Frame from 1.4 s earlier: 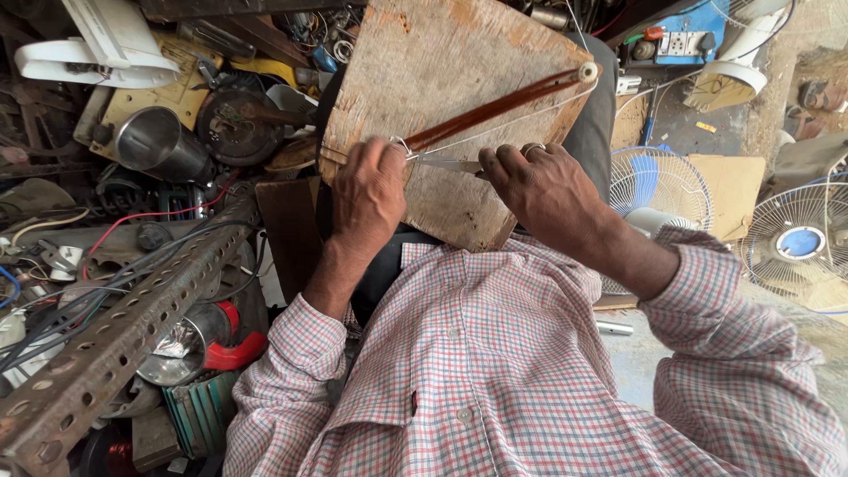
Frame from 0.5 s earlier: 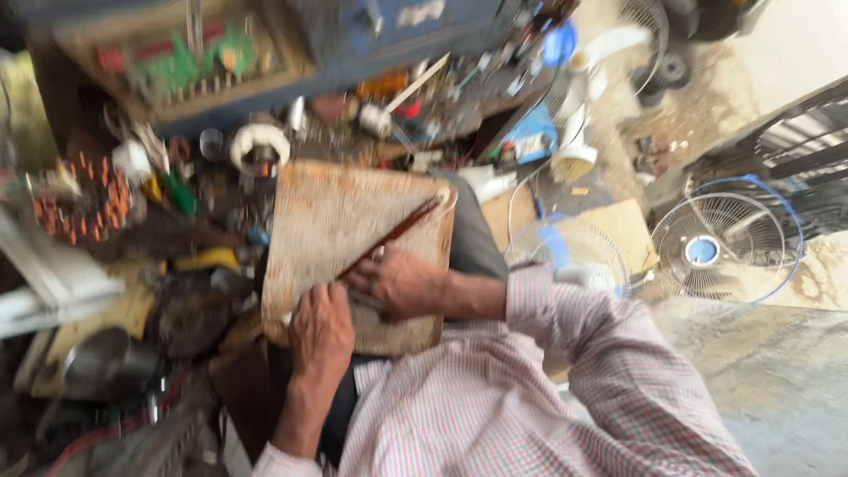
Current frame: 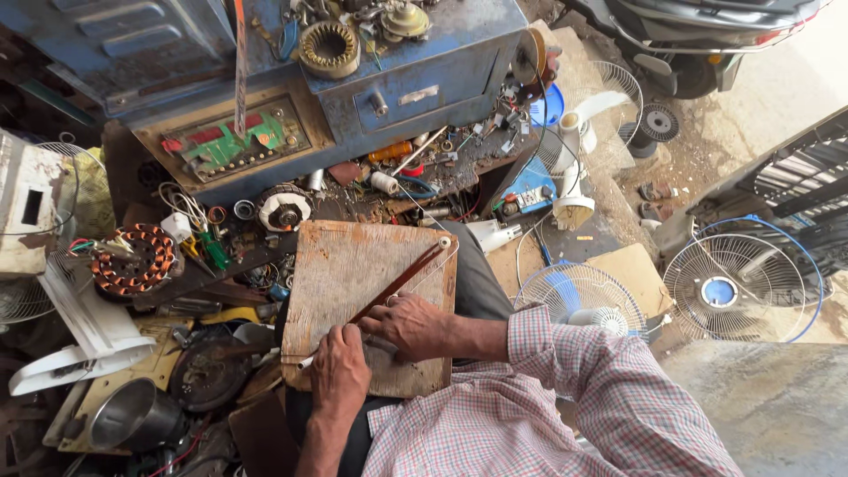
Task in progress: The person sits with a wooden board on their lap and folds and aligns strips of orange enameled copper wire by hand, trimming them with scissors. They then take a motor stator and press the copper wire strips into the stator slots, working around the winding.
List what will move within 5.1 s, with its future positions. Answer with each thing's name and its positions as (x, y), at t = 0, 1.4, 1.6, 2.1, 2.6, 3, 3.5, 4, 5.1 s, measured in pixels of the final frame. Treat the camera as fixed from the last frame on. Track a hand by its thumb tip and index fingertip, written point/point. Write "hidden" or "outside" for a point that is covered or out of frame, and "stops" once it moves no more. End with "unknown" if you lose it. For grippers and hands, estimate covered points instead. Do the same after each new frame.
orange copper wire coil: (400, 281) (381, 297) (381, 297) (381, 297) (381, 297) (381, 297) (381, 297) (381, 297) (397, 287)
metal scissors: (382, 344) (431, 377) (440, 392) (443, 390) (460, 381) stops
wooden board with pegs: (371, 302) (371, 302) (371, 302) (381, 296) (393, 293) (395, 292) (398, 293) (385, 287) (388, 281)
white string: (427, 270) (410, 292) stops
left hand: (352, 344)/(353, 339) (284, 382)/(286, 380) (263, 384)/(257, 378) (314, 342)/(310, 334) (336, 350)/(332, 347) (338, 347)/(336, 351) (338, 348)/(335, 346) (286, 339)/(297, 337) (337, 338)/(331, 328)
right hand: (394, 370)/(357, 321) (457, 383)/(427, 369) (468, 394)/(448, 381) (479, 397)/(463, 387) (464, 367)/(454, 345) (464, 247)/(457, 226) (471, 221)/(474, 233) (446, 238)/(449, 221) (345, 337)/(342, 326)

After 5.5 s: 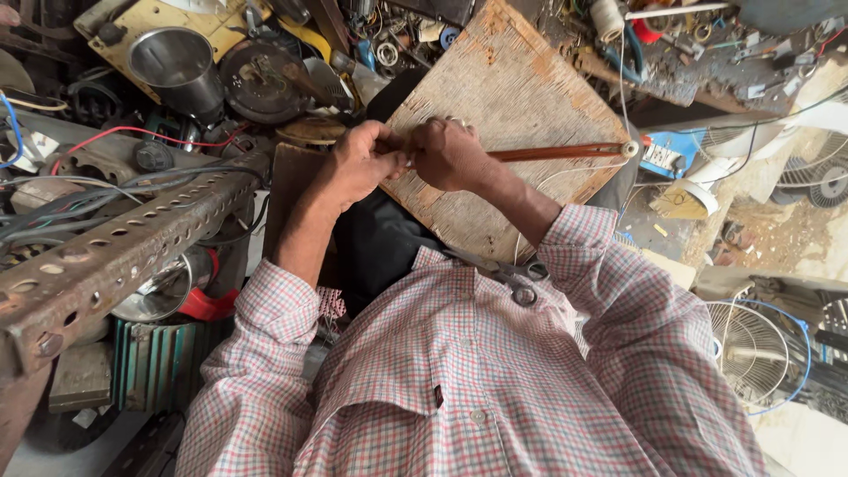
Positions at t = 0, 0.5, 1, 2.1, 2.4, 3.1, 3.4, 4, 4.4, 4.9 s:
orange copper wire coil: (527, 154) (529, 154) (532, 154) (540, 154) (538, 155) (545, 152) (540, 155) (543, 156) (561, 151) (574, 121)
left hand: (410, 154)/(407, 140) (407, 152)/(406, 133) (404, 159)/(400, 136) (407, 157)/(398, 141) (409, 166)/(401, 140) (405, 177)/(398, 151) (403, 175)/(394, 150) (400, 180)/(393, 172) (405, 186)/(391, 182) (438, 162)/(433, 147)
right hand: (413, 147)/(410, 146) (399, 153)/(405, 155) (402, 167)/(403, 157) (403, 162)/(405, 152) (403, 168)/(401, 158) (408, 181)/(408, 168) (404, 178)/(400, 162) (405, 183)/(412, 170) (417, 190)/(415, 180) (472, 156)/(468, 146)

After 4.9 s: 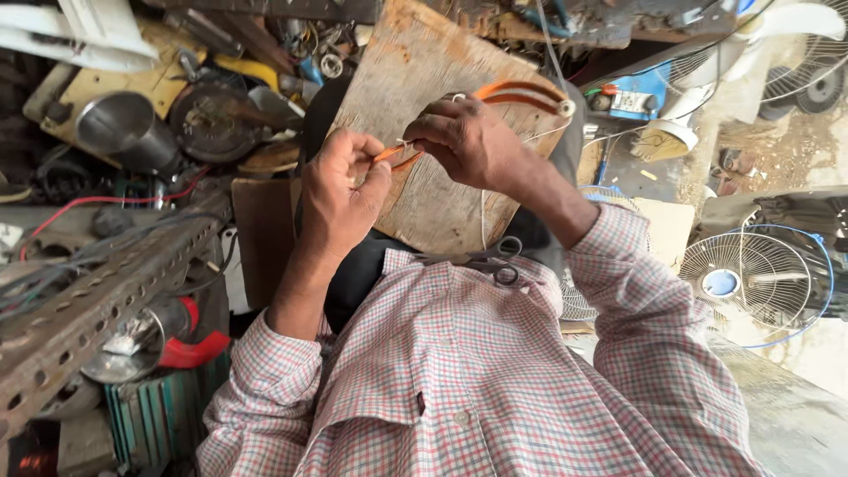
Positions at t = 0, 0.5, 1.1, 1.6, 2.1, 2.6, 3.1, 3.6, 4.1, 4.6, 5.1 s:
orange copper wire coil: (493, 93) (502, 72) (486, 76) (507, 75) (500, 100) (498, 104) (504, 115) (443, 199) (505, 258) (506, 279) (478, 283)
left hand: (385, 162)/(376, 149) (396, 126)/(374, 70) (398, 101)/(414, 77) (410, 112)/(425, 93) (401, 137)/(414, 107) (394, 130)/(405, 100) (350, 137)/(360, 91) (281, 193)/(281, 167) (393, 253)/(420, 237) (427, 285)/(446, 258) (421, 282)/(442, 250)
right hand: (418, 149)/(411, 139) (429, 112)/(424, 101) (513, 103)/(536, 65) (478, 138)/(431, 131) (544, 102)/(522, 111) (606, 113)/(572, 125) (664, 130)/(632, 162) (593, 194)/(587, 226) (652, 284)/(639, 298) (515, 295)/(553, 238) (473, 300)/(488, 254)

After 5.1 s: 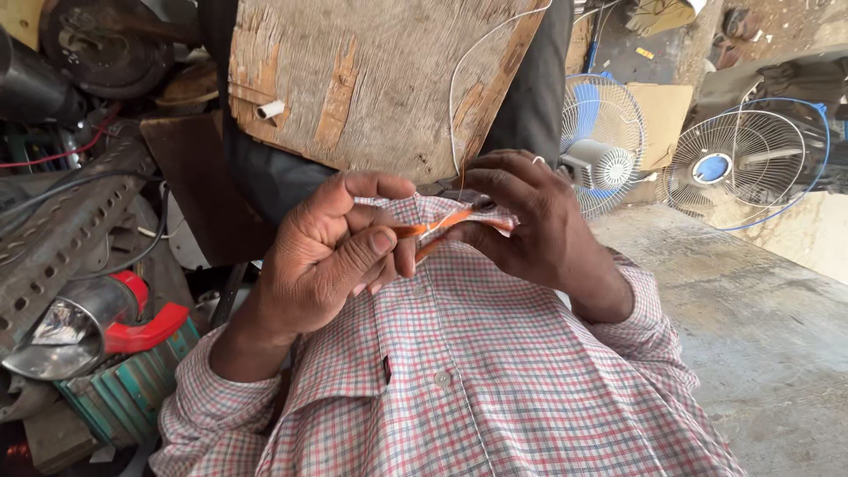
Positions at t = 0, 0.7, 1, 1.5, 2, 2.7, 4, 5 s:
orange copper wire coil: (453, 220) (461, 231) (457, 232) (432, 233) (415, 237) (399, 235) (393, 242) (405, 222)
left hand: (384, 231)/(405, 187) (387, 225)/(407, 180) (388, 213)/(410, 176) (383, 216)/(410, 181) (368, 222)/(398, 191) (410, 187)/(412, 184) (424, 221)/(410, 212) (371, 224)/(389, 187)
right hand: (450, 237)/(463, 182) (470, 200)/(455, 198) (464, 211)/(457, 202) (454, 232)/(441, 220) (433, 236)/(421, 231) (432, 233)/(424, 232) (429, 236)/(424, 229) (422, 205)/(408, 197)

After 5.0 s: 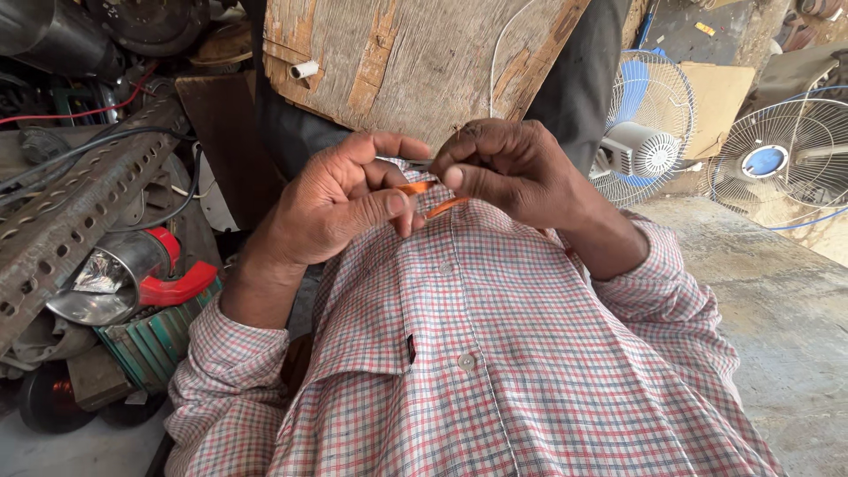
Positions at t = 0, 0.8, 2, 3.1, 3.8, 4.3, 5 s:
orange copper wire coil: (435, 196) (454, 189) (455, 177) (457, 181) (469, 167) (475, 172) (475, 162)
left hand: (401, 195)/(421, 158) (379, 170)/(410, 146) (385, 160)/(398, 124) (389, 141)/(390, 93) (426, 138)/(415, 134) (428, 179)/(426, 171) (407, 155)/(394, 145)
right hand: (454, 179)/(439, 170) (472, 161)/(461, 162) (487, 127)/(480, 138) (451, 147)/(443, 144) (462, 124)/(455, 125) (464, 118)/(457, 120) (465, 114)/(457, 116)

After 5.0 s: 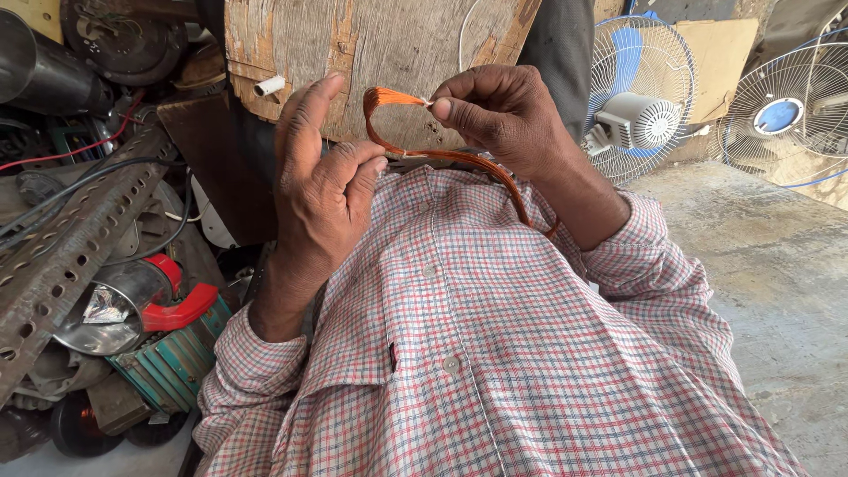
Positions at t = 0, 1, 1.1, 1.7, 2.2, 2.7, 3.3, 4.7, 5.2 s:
orange copper wire coil: (457, 156) (455, 154) (455, 154) (455, 150) (449, 146) (437, 125) (446, 158) (445, 109) (450, 109)
left hand: (387, 158)/(373, 149) (399, 172)/(393, 163) (401, 174)/(393, 163) (415, 165)/(402, 151) (424, 220)/(406, 198) (416, 196)/(352, 60) (377, 140)/(384, 74) (342, 121)/(346, 73) (339, 129)/(358, 76)
right hand: (441, 110)/(435, 111) (441, 111)/(435, 113) (441, 110)/(434, 111) (461, 107)/(456, 111) (494, 140)/(482, 135) (464, 116)/(452, 120) (430, 120)/(421, 120) (542, 185)/(561, 119) (559, 165)/(561, 121)

